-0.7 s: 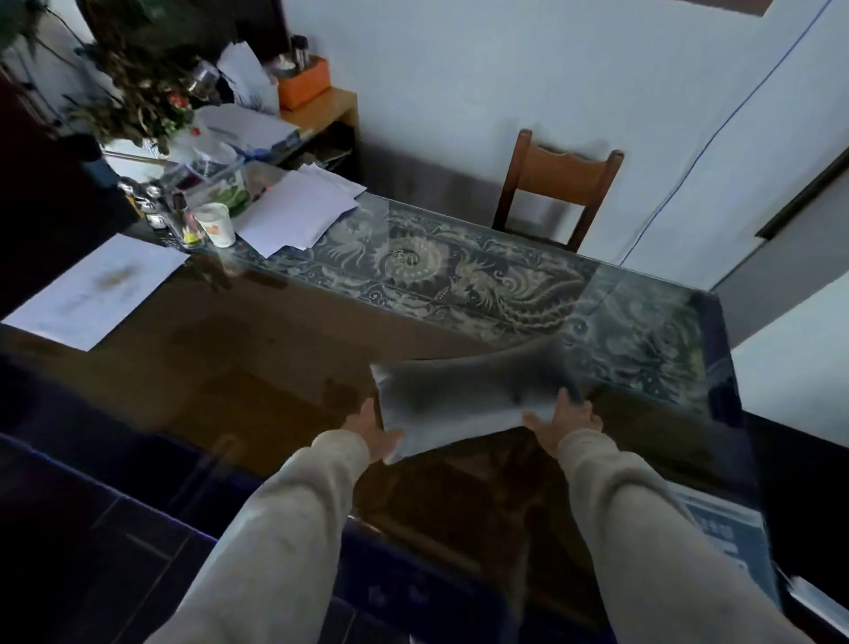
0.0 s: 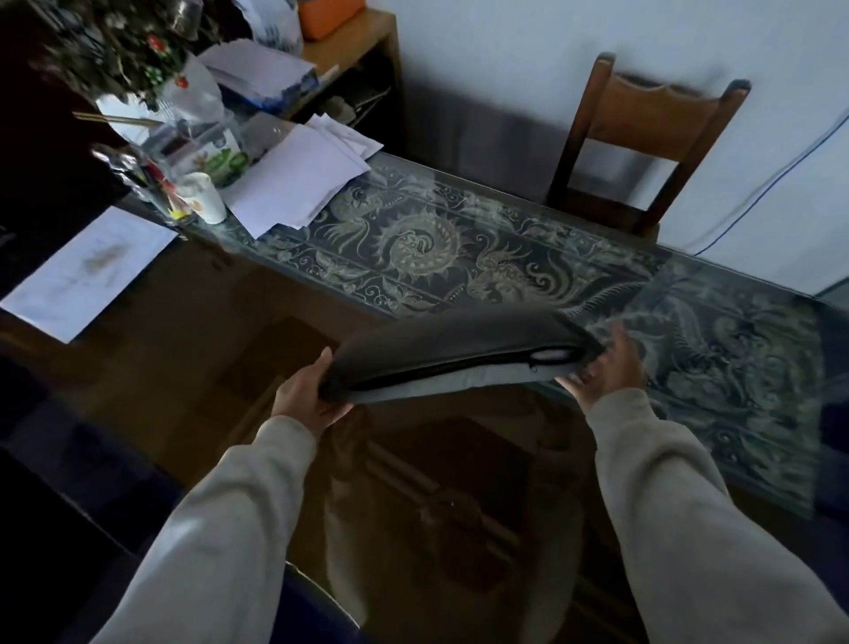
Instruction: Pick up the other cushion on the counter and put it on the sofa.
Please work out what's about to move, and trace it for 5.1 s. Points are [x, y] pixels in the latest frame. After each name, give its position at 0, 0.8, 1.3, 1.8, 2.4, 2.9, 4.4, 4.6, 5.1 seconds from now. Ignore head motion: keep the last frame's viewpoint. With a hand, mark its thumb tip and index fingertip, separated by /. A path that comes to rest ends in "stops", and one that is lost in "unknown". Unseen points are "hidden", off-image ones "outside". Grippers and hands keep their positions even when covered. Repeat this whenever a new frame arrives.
gray rectangular cushion: [458, 353] outside outside hidden hidden hidden hidden hidden hidden
left hand: [339, 362]/[342, 360] outside unknown
right hand: [596, 330]/[579, 342] [82, 607]/[185, 502] outside unknown

